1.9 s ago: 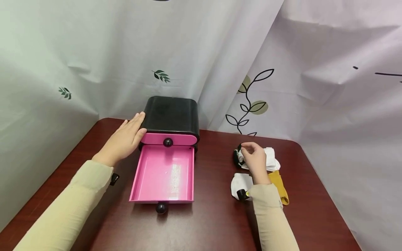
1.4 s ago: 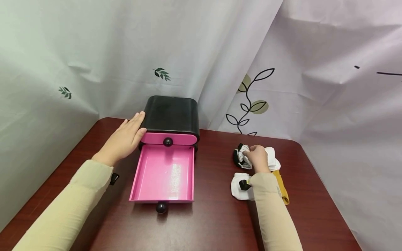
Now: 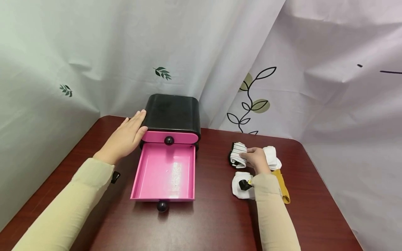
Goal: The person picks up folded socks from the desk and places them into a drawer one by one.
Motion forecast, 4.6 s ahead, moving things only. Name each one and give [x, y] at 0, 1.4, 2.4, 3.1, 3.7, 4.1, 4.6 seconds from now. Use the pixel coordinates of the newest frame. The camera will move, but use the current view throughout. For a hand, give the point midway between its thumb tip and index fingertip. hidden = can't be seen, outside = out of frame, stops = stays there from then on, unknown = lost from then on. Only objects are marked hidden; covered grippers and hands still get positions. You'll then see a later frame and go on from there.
black-and-white striped folded sock: [238, 155] [217, 151] [178, 162] [161, 169] [154, 173] stops
right hand: [241, 154] [221, 150] [183, 159] [163, 166] [157, 171] [159, 170] [163, 167]

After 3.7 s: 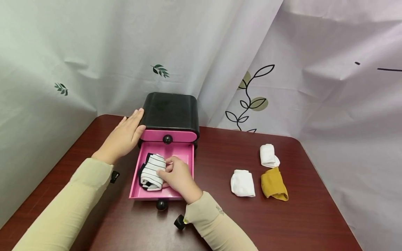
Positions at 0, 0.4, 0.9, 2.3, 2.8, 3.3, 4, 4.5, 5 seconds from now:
white folded sock: [242, 183] [242, 183] [242, 183] [242, 183] [242, 183] [243, 184] [240, 180] [236, 179] [233, 173]
right hand: [156, 169] [157, 169] [161, 165] [232, 160] [243, 171] [245, 183] [242, 180] [236, 179] [234, 172]

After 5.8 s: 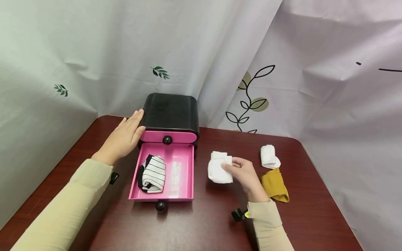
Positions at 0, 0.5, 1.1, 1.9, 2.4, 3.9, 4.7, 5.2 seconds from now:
white folded sock: [220, 167] [202, 165] [186, 163] [175, 171] [175, 169] stops
right hand: [221, 165] [202, 161] [187, 159] [176, 162] [177, 161] [169, 181] [159, 223] [148, 221]

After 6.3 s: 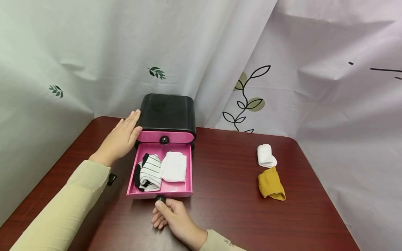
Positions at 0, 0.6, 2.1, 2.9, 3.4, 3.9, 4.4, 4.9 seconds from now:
pink drawer with black knob: [161, 169] [163, 164] [164, 153] [165, 148] stops
right hand: [149, 212] [152, 196] [155, 164] [156, 157] [158, 160] [163, 162] [160, 163] [158, 167]

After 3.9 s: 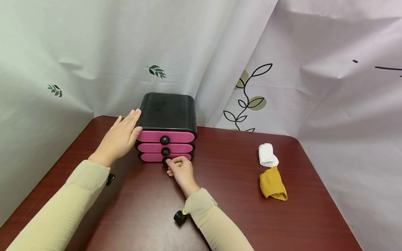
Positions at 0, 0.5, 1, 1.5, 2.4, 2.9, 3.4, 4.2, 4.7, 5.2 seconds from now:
pink drawer with black knob: [165, 158] [165, 157] [165, 160] [165, 164] [164, 170] [163, 179] [162, 184] stops
right hand: [164, 162] [160, 163] [159, 167] [157, 177] [157, 192] [154, 210] [153, 222] [163, 224] [198, 182] [239, 163]

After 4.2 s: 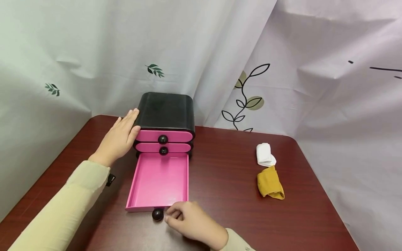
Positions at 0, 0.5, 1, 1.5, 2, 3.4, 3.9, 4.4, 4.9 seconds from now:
mustard yellow folded sock: [270, 183] [270, 183] [270, 183] [270, 183] [268, 183] [265, 176] [248, 171] [231, 171] [215, 171]
right hand: [161, 222] [194, 181] [235, 162] [264, 162] [274, 174] [268, 174] [252, 168] [234, 166] [217, 166]

